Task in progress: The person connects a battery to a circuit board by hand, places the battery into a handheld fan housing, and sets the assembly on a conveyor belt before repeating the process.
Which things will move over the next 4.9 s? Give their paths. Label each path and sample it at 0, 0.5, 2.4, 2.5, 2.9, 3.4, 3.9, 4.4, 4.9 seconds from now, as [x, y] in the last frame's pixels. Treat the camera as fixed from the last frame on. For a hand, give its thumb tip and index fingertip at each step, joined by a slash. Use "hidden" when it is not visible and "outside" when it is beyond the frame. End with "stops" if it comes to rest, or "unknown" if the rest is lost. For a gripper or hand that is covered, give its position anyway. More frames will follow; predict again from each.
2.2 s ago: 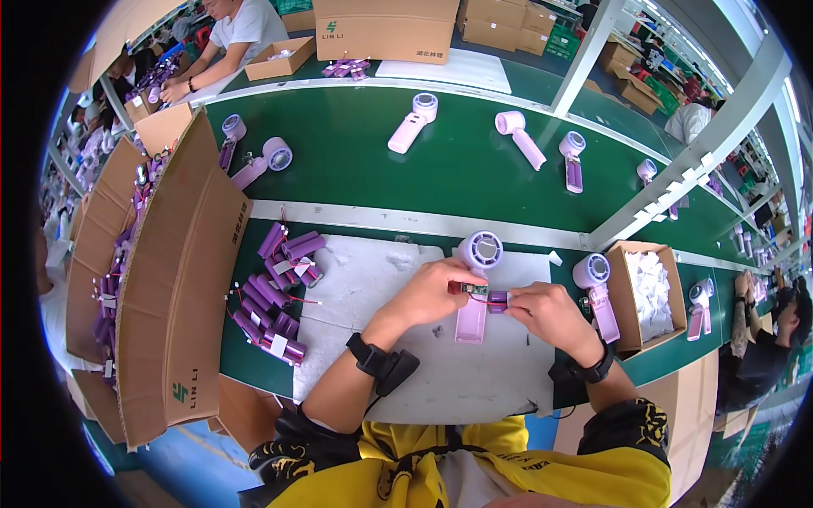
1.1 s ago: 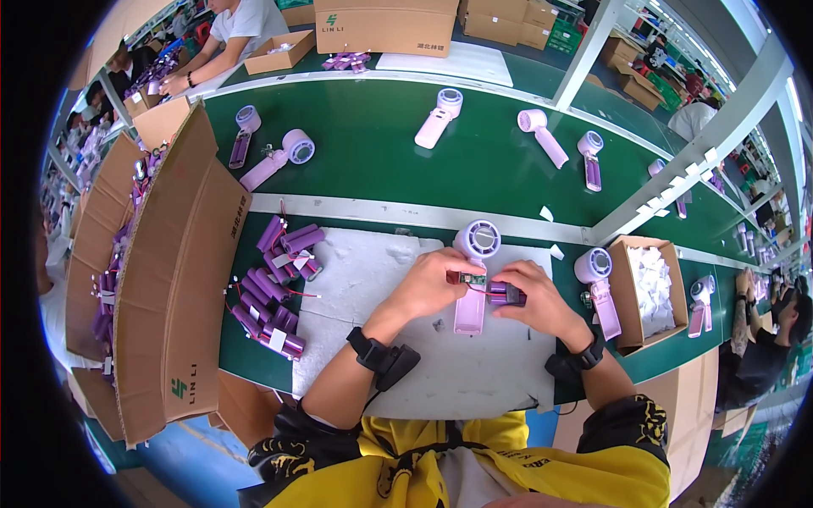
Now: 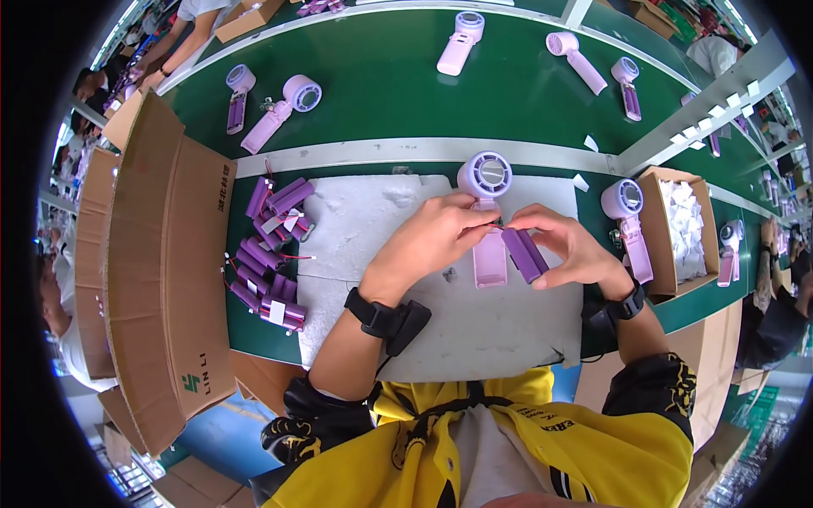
lilac handheld fan housing: [488, 213] [489, 211] [510, 131] [511, 109] [564, 64] stops
purple battery pack: [525, 254] [495, 262] [520, 165] [522, 131] [573, 82] stops
lilac handheld fan housing: [281, 113] [281, 113] [281, 113] [281, 113] [281, 113] [396, 130] [462, 241] [435, 312] [462, 274]
purple battery pack: [291, 196] [291, 196] [291, 196] [291, 196] [291, 196] [291, 196] [291, 196] [314, 193] [486, 181]
left hand: [482, 232]/[498, 212] [482, 231]/[497, 213] [501, 219]/[503, 174] [500, 212]/[501, 167] [443, 144]/[419, 130] [448, 141]/[427, 125] [523, 221]/[525, 204] [513, 222]/[508, 180] [508, 228]/[510, 216]
right hand: [533, 290]/[507, 227] [503, 301]/[493, 238] [520, 196]/[520, 155] [524, 166]/[525, 129] [394, 125]/[383, 102] [494, 119]/[490, 113] [465, 305]/[453, 279] [331, 202]/[312, 178] [482, 143]/[482, 154]

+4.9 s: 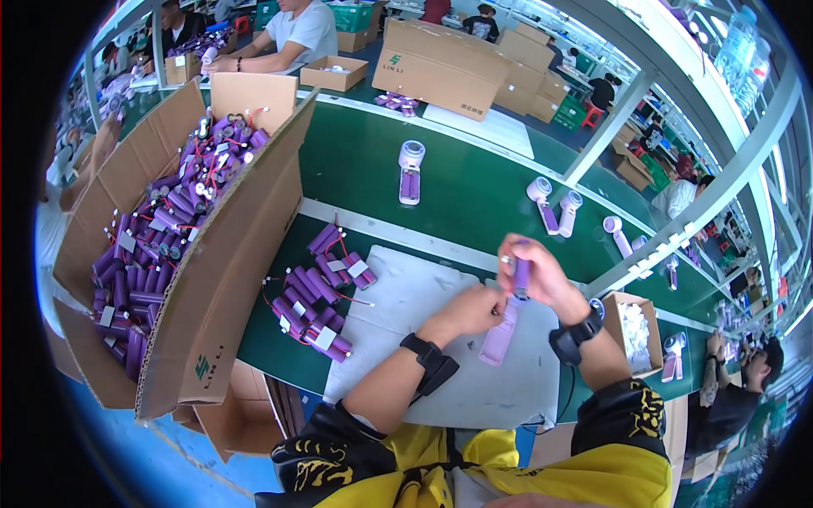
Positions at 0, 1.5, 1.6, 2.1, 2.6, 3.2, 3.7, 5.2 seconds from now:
lilac handheld fan housing: [504, 324] [522, 303] stops
purple battery pack: [522, 271] [527, 328] [525, 330] [506, 331] [506, 329] [509, 330] [507, 331] [518, 327]
left hand: [499, 322]/[501, 313] [472, 322]/[474, 314] [473, 323]/[475, 314] [474, 332]/[473, 321] [470, 332]/[476, 321] [468, 330]/[481, 319] [464, 327]/[480, 320] [475, 331]/[477, 324]
right hand: [515, 249]/[508, 258] [503, 323]/[506, 329] [499, 322]/[503, 327] [483, 330]/[487, 321] [483, 328]/[486, 320] [486, 331]/[488, 324] [483, 335]/[484, 330] [489, 324]/[492, 317]

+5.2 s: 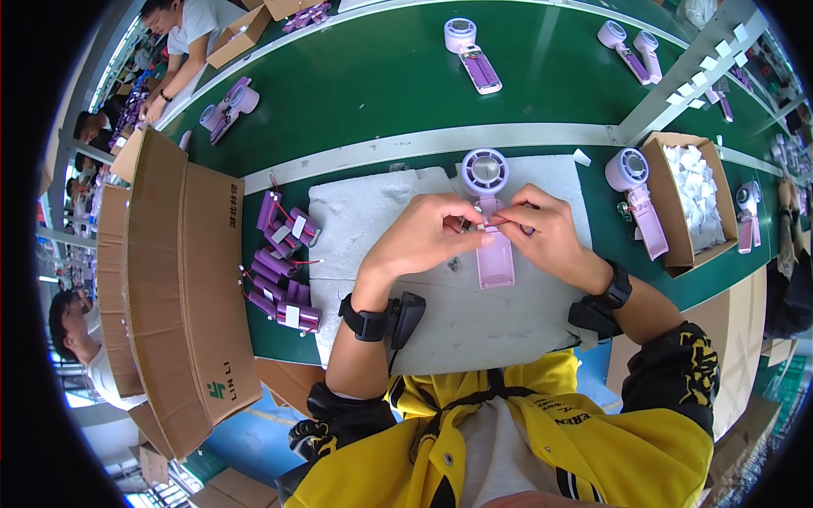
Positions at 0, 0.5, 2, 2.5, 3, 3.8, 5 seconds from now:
lilac handheld fan housing: [489, 213] [491, 215] [494, 212] [494, 213] [501, 209] [506, 210] [499, 212]
left hand: [477, 240]/[479, 230] [478, 231]/[479, 227] [475, 235]/[473, 212] [476, 231]/[490, 208] [477, 229]/[488, 201] [484, 234]/[495, 212] [486, 231]/[475, 225]
right hand: [498, 224]/[497, 215] [495, 236]/[495, 230] [497, 232]/[497, 225] [494, 224]/[498, 200] [498, 226]/[501, 198] [507, 228]/[504, 200] [504, 217]/[513, 204]

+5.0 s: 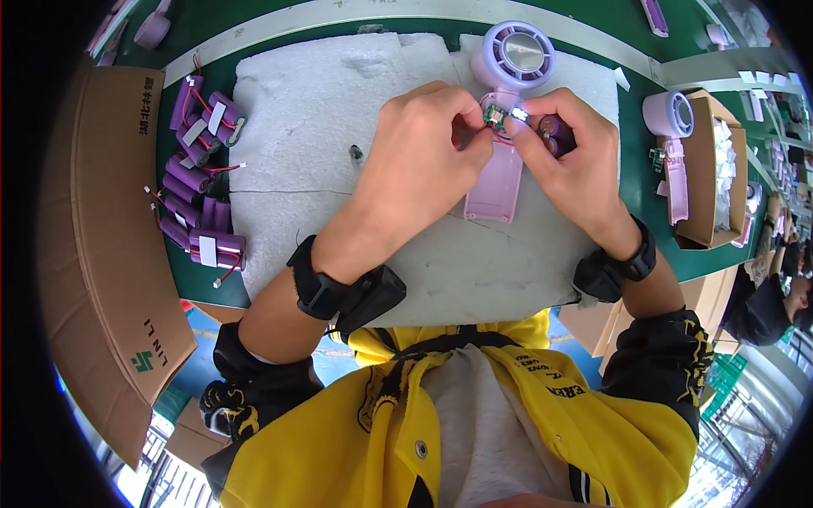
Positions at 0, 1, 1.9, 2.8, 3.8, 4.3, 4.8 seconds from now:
lilac handheld fan housing: [503, 117] [500, 115] [503, 117] [493, 110] [475, 103] [479, 100] [482, 101]
purple battery pack: [555, 133] [555, 140] [557, 145] [562, 153] [530, 120] stops
left hand: [480, 138]/[467, 128] [478, 142]/[503, 99] [477, 137]/[505, 101] [473, 118]/[501, 107] [447, 123]/[480, 99] [458, 121]/[492, 100] [464, 126]/[494, 105]
right hand: [509, 124]/[525, 109] [512, 128]/[521, 107] [511, 129]/[518, 105] [538, 173]/[520, 111] [554, 128]/[554, 113] [559, 139]/[560, 123] [557, 134]/[560, 126]

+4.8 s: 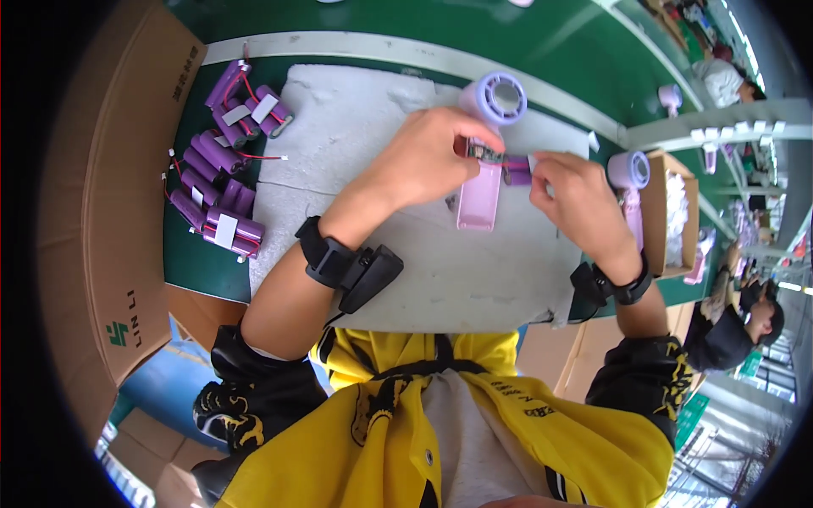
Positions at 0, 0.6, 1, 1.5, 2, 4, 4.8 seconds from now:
lilac handheld fan housing: [485, 146] [484, 139] [483, 140] [484, 139] [484, 139] [485, 141] [561, 31]
purple battery pack: [518, 170] [523, 169] [511, 202] [522, 218] [533, 204] [480, 192] [564, 52]
left hand: [468, 165]/[494, 150] [471, 162]/[496, 142] [467, 163]/[495, 140] [473, 168]/[493, 140] [476, 162]/[494, 140] [475, 190]/[489, 147] [502, 165]/[512, 131]
right hand: [541, 180]/[544, 174] [516, 192]/[513, 146] [515, 212]/[515, 193] [526, 222]/[497, 167] [540, 250]/[513, 147] [474, 236]/[486, 162] [561, 70]/[578, 34]

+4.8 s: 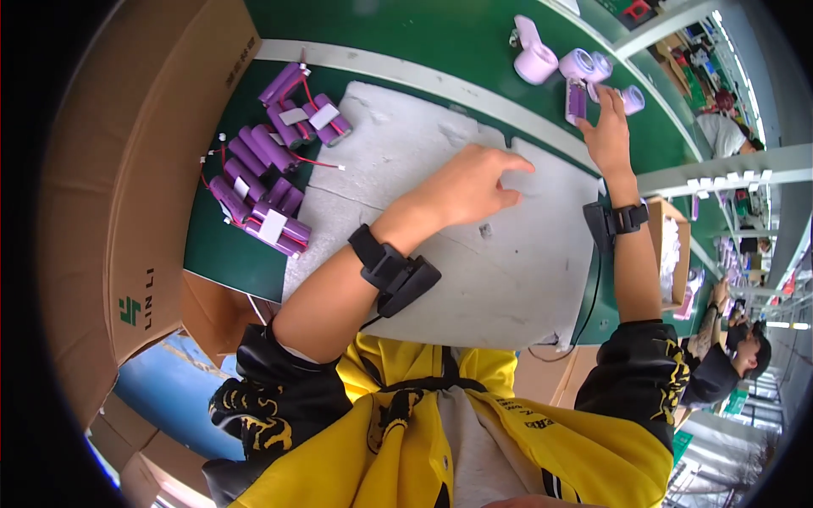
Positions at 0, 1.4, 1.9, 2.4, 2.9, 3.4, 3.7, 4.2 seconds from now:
lilac handheld fan housing: [577, 83] [619, 99] stops
purple battery pack: [577, 102] [626, 115] stops
lilac handheld fan housing: [532, 52] [536, 158] [526, 207] [527, 197] [531, 187] stops
purple battery pack: [272, 147] [272, 147] [396, 212] [510, 215] [551, 217] [537, 226] stops
left hand: [517, 201]/[527, 171] [521, 191]/[530, 151] [523, 203]/[534, 185] [506, 205]/[511, 196] [471, 206]/[490, 197] [482, 213]/[498, 201] [485, 215]/[504, 204] [482, 214]/[503, 213]
right hand: [571, 117]/[590, 86] [363, 166]/[378, 145] [507, 64]/[467, 83] [546, 194]/[555, 201] [515, 217]/[527, 207] [505, 216]/[512, 207] [511, 219]/[516, 211] [505, 224]/[511, 218]

